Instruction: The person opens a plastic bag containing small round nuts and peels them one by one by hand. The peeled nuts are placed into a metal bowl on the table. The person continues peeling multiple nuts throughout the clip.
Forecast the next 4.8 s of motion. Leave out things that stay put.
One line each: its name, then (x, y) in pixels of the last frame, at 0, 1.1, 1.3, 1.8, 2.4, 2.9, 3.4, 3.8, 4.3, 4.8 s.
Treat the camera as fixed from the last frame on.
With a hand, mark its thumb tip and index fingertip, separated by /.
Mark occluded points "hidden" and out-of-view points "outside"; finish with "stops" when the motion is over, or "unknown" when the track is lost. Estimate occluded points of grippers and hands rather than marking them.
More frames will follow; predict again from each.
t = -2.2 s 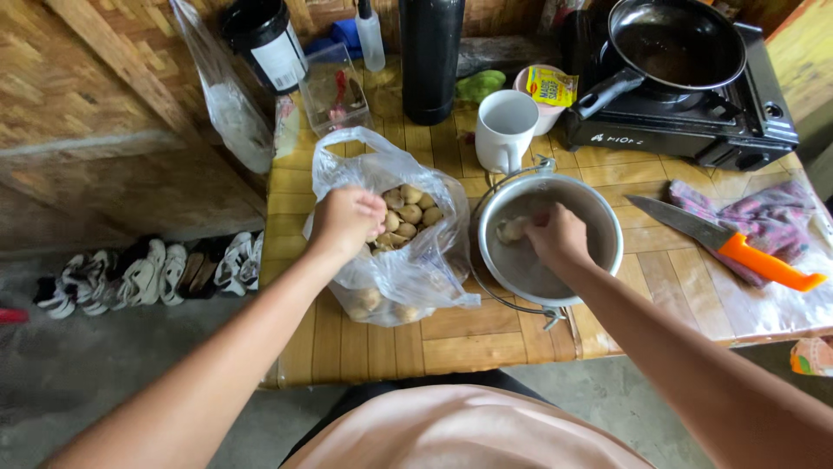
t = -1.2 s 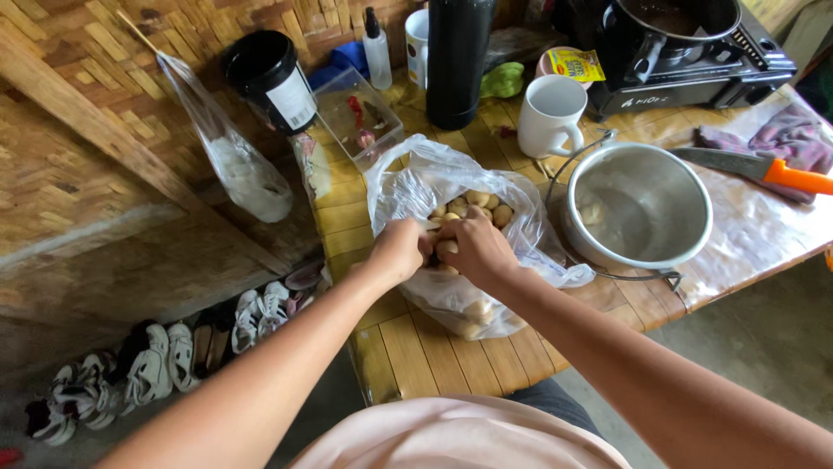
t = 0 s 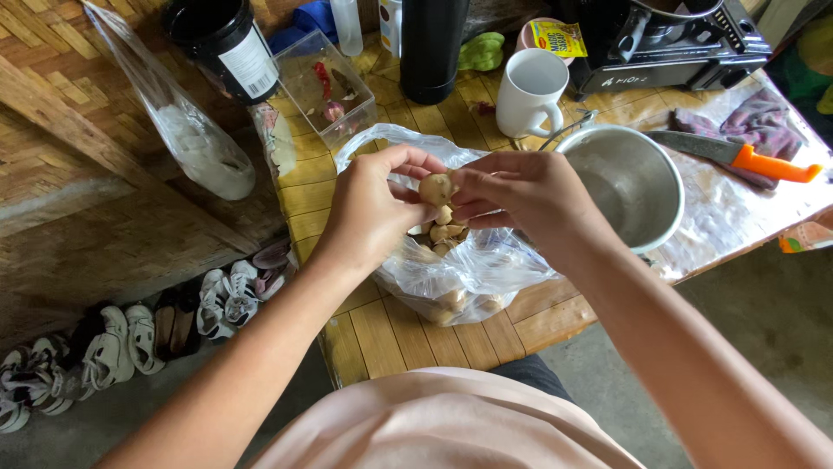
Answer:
small round tan fruit: (436, 189) (438, 176) (439, 176) (436, 168) (446, 168) (435, 150) (432, 148) (438, 159) stops
left hand: (441, 208)/(443, 176) (445, 183)/(443, 166) (446, 188)/(444, 165) (445, 184)/(443, 153) (453, 185)/(456, 152) (438, 172)/(435, 128) (444, 166)/(434, 130) (451, 174)/(444, 142) (448, 176)/(449, 131) (443, 163)/(444, 141)
right hand: (470, 179)/(461, 184) (461, 187)/(463, 174) (464, 188)/(468, 173) (460, 171)/(457, 164) (477, 166)/(475, 160) (495, 161)/(496, 157) (460, 152)/(459, 138) (467, 163)/(466, 150) (478, 163)/(474, 160) (469, 171)/(464, 168)

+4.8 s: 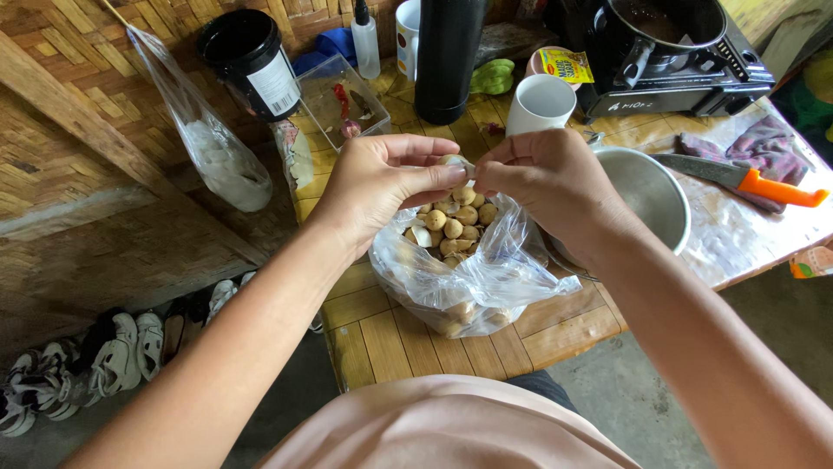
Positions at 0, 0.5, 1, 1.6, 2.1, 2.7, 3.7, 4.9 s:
small round tan fruit: (456, 169) (456, 176) (447, 162) (450, 169) (453, 166) (456, 167) (457, 163) (436, 160)
left hand: (456, 171)/(457, 151) (450, 177)/(456, 155) (440, 164)/(442, 146) (461, 186)/(451, 156) (447, 169)/(449, 155) (434, 153)/(453, 160) (462, 168)/(467, 153) (431, 154)/(436, 155)
right hand: (481, 179)/(475, 177) (485, 168)/(484, 169) (490, 155)/(476, 151) (468, 180)/(471, 162) (478, 171)/(477, 163) (492, 156)/(485, 164) (479, 172)/(478, 168) (454, 169)/(454, 152)

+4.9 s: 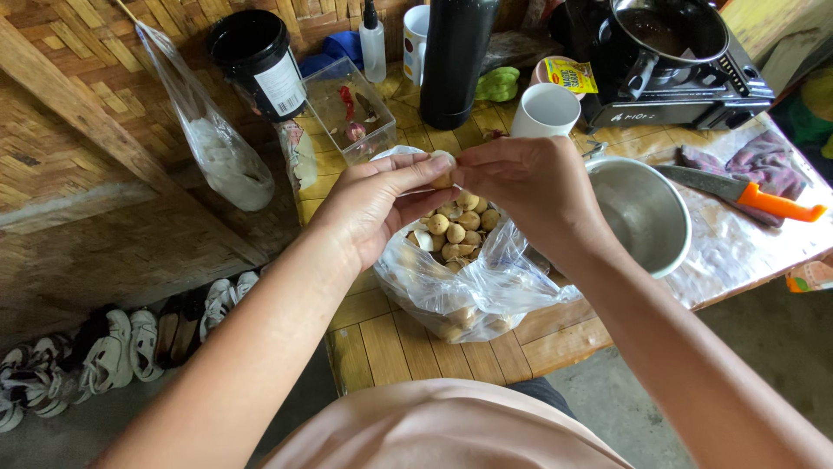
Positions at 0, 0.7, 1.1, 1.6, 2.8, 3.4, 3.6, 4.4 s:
small round tan fruit: (441, 168) (453, 166) (452, 167) (450, 169) (446, 153) (451, 164) (442, 155) (444, 143)
left hand: (436, 162)/(440, 163) (455, 166)/(440, 157) (444, 163)/(448, 160) (443, 163)/(451, 164) (430, 145)/(450, 145) (442, 171)/(454, 140) (435, 165)/(438, 135) (436, 152)/(437, 125)
right hand: (459, 177)/(459, 161) (480, 173)/(475, 163) (480, 164)/(470, 162) (474, 178)/(475, 164) (490, 142)/(473, 152) (483, 175)/(473, 156) (486, 147)/(477, 136) (492, 145)/(481, 152)

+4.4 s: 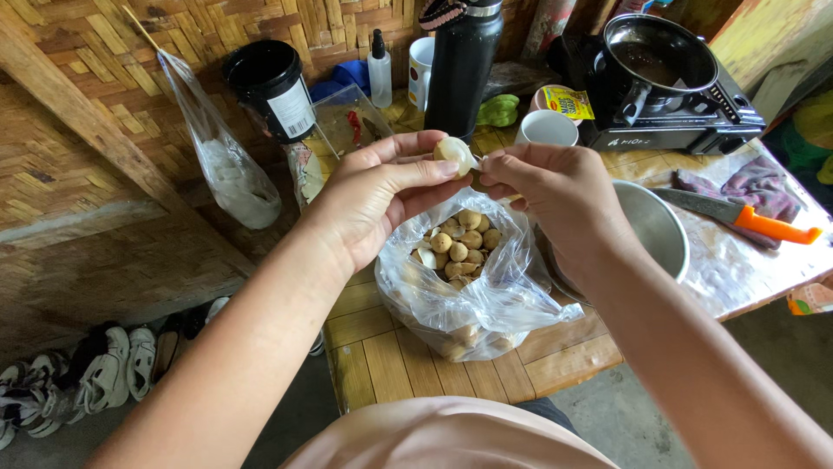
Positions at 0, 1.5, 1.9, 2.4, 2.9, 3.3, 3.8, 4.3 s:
small round tan fruit: (452, 158) (451, 171) (455, 173) (460, 184) (440, 176) (441, 177) (449, 168) (458, 175)
left hand: (444, 165)/(446, 140) (446, 166)/(446, 153) (459, 175)/(452, 158) (449, 176)/(457, 168) (427, 161)/(438, 165) (434, 171)/(440, 170) (446, 169)/(440, 162) (459, 178)/(448, 167)
right hand: (497, 160)/(487, 167) (479, 174)/(474, 164) (479, 182)/(484, 168) (491, 187)/(488, 188) (494, 188)/(489, 177) (489, 184)/(486, 171) (474, 175)/(474, 164) (483, 190)/(486, 175)

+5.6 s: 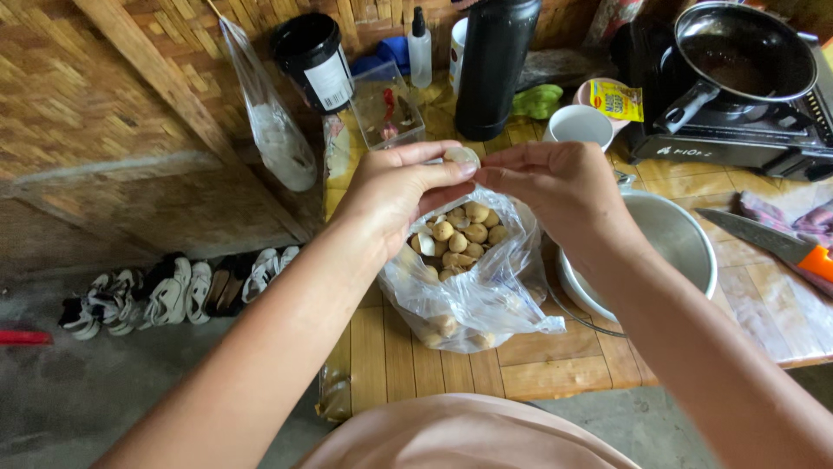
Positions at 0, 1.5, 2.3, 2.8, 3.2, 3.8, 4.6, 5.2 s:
small round tan fruit: (461, 162) (456, 171) (453, 167) (451, 160) (455, 150) (461, 155) (452, 169) (456, 178)
left hand: (466, 166)/(464, 147) (440, 167)/(454, 161) (447, 162)/(455, 159) (439, 158)/(442, 147) (441, 145)/(447, 137) (450, 152)/(451, 141) (453, 161)/(447, 157) (456, 169)/(452, 166)
right hand: (484, 179)/(483, 170) (503, 159)/(501, 164) (505, 171)/(505, 173) (486, 165)/(482, 152) (475, 145)/(471, 139) (482, 144)/(485, 135) (471, 166)/(471, 163) (478, 172)/(480, 169)

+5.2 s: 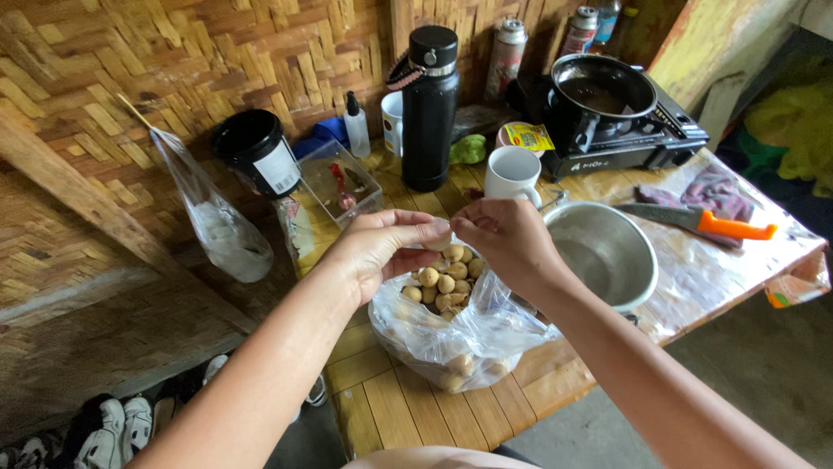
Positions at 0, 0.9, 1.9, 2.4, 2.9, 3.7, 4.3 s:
small round tan fruit: (437, 236) (420, 206) (429, 217) (450, 211) (453, 216) (459, 214) (452, 217)
left hand: (438, 228)/(432, 225) (407, 201)/(412, 188) (425, 205)/(429, 202) (449, 194)/(453, 193) (443, 200)/(450, 203) (451, 211)/(459, 198) (443, 210)/(453, 200)
right hand: (457, 229)/(458, 226) (467, 223)/(473, 216) (452, 212)/(444, 197) (470, 206)/(468, 195) (480, 196)/(474, 204) (481, 192)/(474, 197) (477, 191)/(471, 197)

